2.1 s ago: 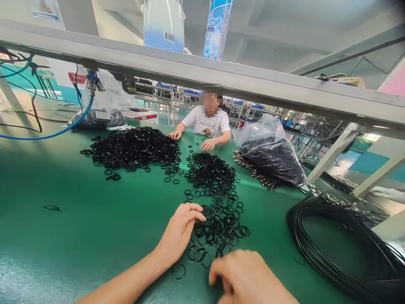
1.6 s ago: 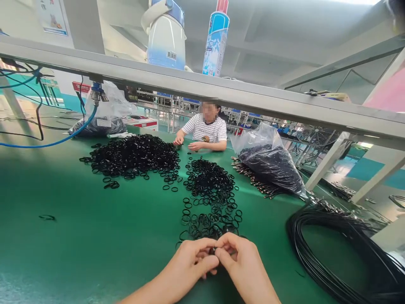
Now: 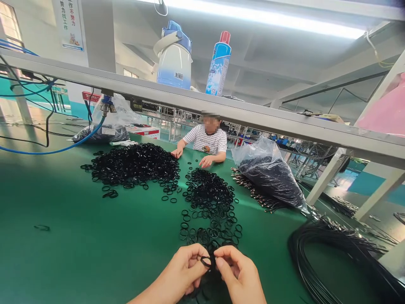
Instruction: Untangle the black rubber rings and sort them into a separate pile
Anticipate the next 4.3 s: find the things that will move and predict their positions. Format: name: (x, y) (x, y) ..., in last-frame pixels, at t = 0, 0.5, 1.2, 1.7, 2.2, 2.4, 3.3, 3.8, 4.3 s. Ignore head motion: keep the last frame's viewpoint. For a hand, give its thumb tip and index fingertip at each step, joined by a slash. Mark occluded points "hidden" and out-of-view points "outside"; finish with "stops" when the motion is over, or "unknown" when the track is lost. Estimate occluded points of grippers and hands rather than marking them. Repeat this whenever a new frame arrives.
small tangle of black rubber rings: (209, 262) (207, 256) (210, 265) (207, 260) (206, 263) (207, 268) (205, 254) hidden hidden
left hand: (215, 258)/(210, 267) (210, 256)/(207, 265) (211, 268)/(211, 272) (209, 258)/(209, 264) (204, 266)/(210, 264) (201, 269)/(211, 272) (198, 255)/(206, 251) (195, 255)/(210, 243) (199, 251)/(212, 250)
right hand: (216, 258)/(212, 259) (220, 255)/(216, 253) (220, 258)/(218, 259) (213, 267)/(208, 271) (214, 267)/(211, 275) (216, 269)/(213, 276) (216, 256)/(219, 267) (231, 267)/(217, 259) outside

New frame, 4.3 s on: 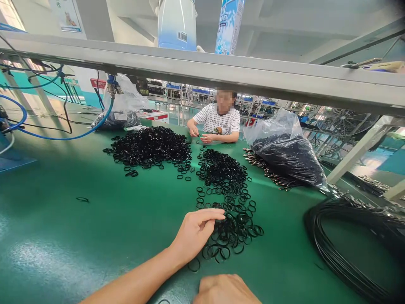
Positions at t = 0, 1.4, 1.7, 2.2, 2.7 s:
left hand: (214, 220)/(226, 220) (219, 213)/(213, 229) (222, 222)/(221, 224) (218, 219)/(223, 221) (218, 219)/(224, 223)
right hand: (206, 299)/outside (244, 214)/(242, 219) (240, 243)/(235, 245) (230, 301)/outside (224, 283)/(219, 294)

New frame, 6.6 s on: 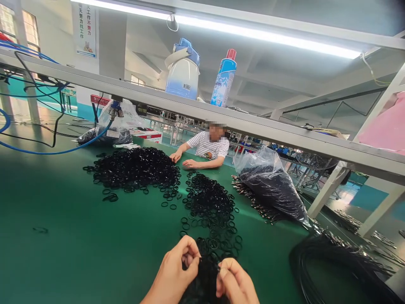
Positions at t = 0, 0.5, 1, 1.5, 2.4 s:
left hand: (196, 261)/(198, 261) (187, 252)/(201, 256) (198, 234)/(203, 236) (206, 219)/(209, 220) unknown
right hand: (220, 263)/(219, 277) (245, 267)/(234, 253) (242, 256)/(238, 260) (244, 255)/(237, 248) (254, 251)/(248, 248)

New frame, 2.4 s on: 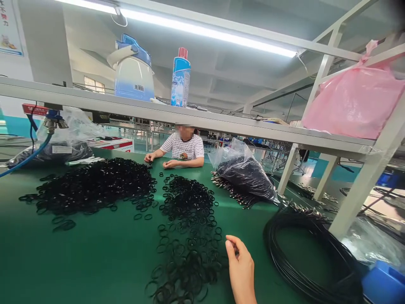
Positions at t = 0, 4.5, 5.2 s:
pile of black rubber rings: hidden outside (91, 303)
right hand: (228, 240)/(225, 239) (190, 289)/(177, 296) (189, 275)/(184, 264)

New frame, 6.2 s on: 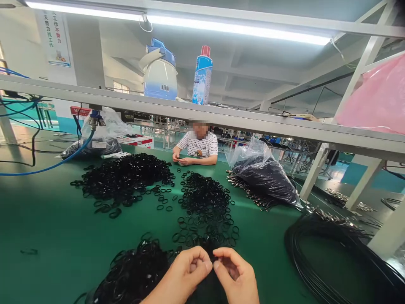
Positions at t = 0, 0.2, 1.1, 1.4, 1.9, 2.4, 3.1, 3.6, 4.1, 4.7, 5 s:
small tangle of black rubber rings: (211, 261) (213, 260) (213, 264) (213, 259) (205, 261) (208, 257) (204, 259) (216, 271) (214, 274) (214, 271) (215, 270)
left hand: (216, 260)/(209, 271) (214, 256)/(205, 271) (209, 263)/(214, 270) (204, 258)/(203, 267) (212, 257)/(212, 257) (211, 254)/(209, 256) (207, 257)/(206, 266) (219, 272)/(218, 275) (215, 276)/(218, 279) (218, 270)/(218, 266) (216, 266)/(216, 271)
right hand: (215, 261)/(214, 255) (218, 258)/(218, 253) (215, 267)/(218, 263) (225, 262)/(226, 263) (216, 263)/(212, 261) (222, 256)/(222, 259) (226, 251)/(224, 248) (216, 260)/(220, 259) (215, 263)/(220, 268) (225, 261)/(217, 259) (229, 269)/(222, 271)

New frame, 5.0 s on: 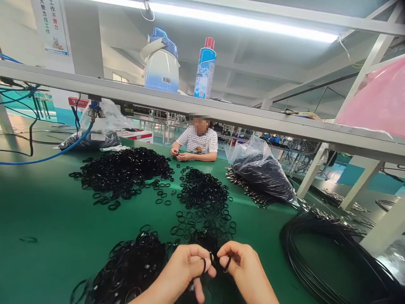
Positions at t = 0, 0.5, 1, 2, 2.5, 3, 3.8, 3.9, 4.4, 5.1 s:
small tangle of black rubber rings: (212, 262) (206, 263) (211, 258) (212, 260) (208, 262) (212, 259) (211, 251) (211, 252) (211, 247) hidden
left hand: (213, 258)/(213, 263) (207, 266)/(210, 245) (213, 258)/(213, 260) (216, 259)/(215, 258) (214, 262)/(208, 254) (213, 256)/(210, 251) (204, 251)/(203, 258) (206, 252)/(204, 260) (200, 247)/(199, 253) (199, 253)/(193, 266)
right hand: (226, 262)/(218, 263) (219, 273)/(211, 265) (220, 262)/(217, 259) (228, 261)/(218, 256) (209, 264)/(212, 273) (220, 264)/(215, 256) (224, 247)/(220, 248) (222, 251)/(215, 248) (234, 244)/(226, 246) (212, 273)/(203, 277)

